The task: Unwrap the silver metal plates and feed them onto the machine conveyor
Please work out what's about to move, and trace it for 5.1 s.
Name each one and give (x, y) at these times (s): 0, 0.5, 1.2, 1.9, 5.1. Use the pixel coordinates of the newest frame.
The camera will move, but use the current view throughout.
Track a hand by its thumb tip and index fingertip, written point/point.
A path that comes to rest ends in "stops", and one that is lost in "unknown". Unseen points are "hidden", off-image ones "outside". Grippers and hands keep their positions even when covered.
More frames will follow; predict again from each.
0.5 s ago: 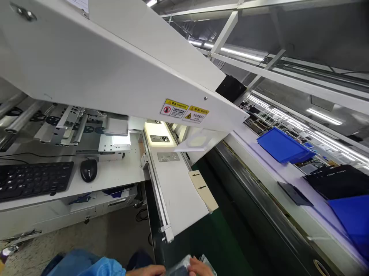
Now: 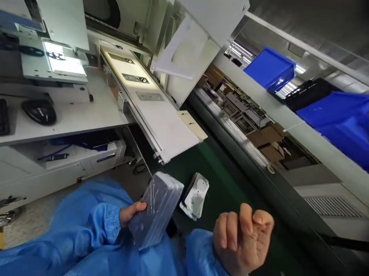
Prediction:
stack of silver metal plates: (157, 210) (119, 237) (127, 244) (133, 241) hidden
clear plastic wrapper: (157, 209) (120, 235) (127, 243) (133, 239) hidden
silver metal plate: (197, 195) (197, 195) (197, 195) (197, 195) (185, 133)
left hand: (148, 209)/(155, 215) (114, 261)/(122, 228) (113, 270)/(128, 230) (121, 260)/(132, 224) unknown
right hand: (253, 219)/(250, 220) outside/(169, 269) outside (176, 269)/(179, 268) (194, 146)/(187, 136)

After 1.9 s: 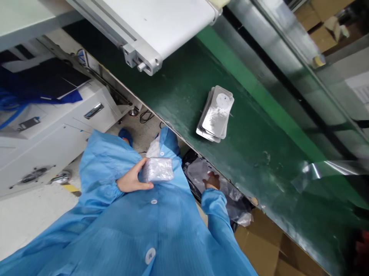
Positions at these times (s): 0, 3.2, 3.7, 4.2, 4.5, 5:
stack of silver metal plates: (158, 170) hidden hidden hidden (149, 158) (148, 156)
clear plastic wrapper: (158, 169) hidden hidden hidden (150, 156) (149, 154)
silver metal plate: (218, 112) hidden outside outside stops
silver metal plate: hidden (226, 110) (226, 110) (226, 110) (229, 115) outside

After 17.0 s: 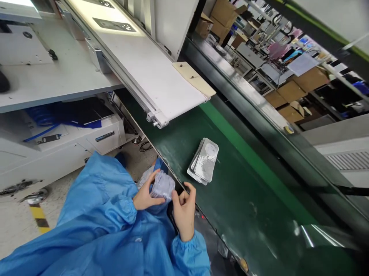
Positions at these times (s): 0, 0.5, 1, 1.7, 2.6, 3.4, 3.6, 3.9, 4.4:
stack of silver metal plates: (162, 188) (158, 209) (152, 239) (153, 218) (149, 227) (150, 229) (149, 230) (147, 227) (150, 228)
clear plastic wrapper: (161, 186) (156, 208) (157, 232) (156, 213) (152, 231) (145, 233) (143, 235) (141, 232) (142, 223)
right hand: (173, 191)/(180, 191) (170, 215)/(165, 232) (182, 239)/(184, 248) (162, 213)/(169, 223) (169, 205)/(164, 212) (151, 229)/(164, 209) (148, 230)/(164, 210) (142, 225)/(160, 206) (140, 238)/(160, 217)

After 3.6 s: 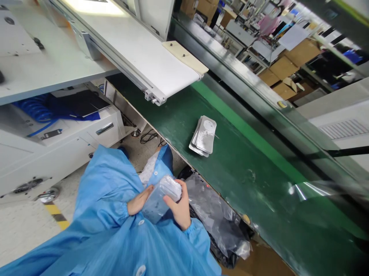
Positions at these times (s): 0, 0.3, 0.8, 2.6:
stack of silver metal plates: (163, 198) (160, 195) (164, 193) (249, 165)
clear plastic wrapper: (158, 202) (156, 198) (155, 194) (211, 207)
left hand: (156, 185)/(161, 187) (165, 170)/(160, 169) (153, 185)/(147, 186) (213, 195)/(210, 191)
right hand: (162, 196)/(174, 181) (156, 194)/(169, 178) (156, 202)/(171, 183) (261, 154)/(258, 155)

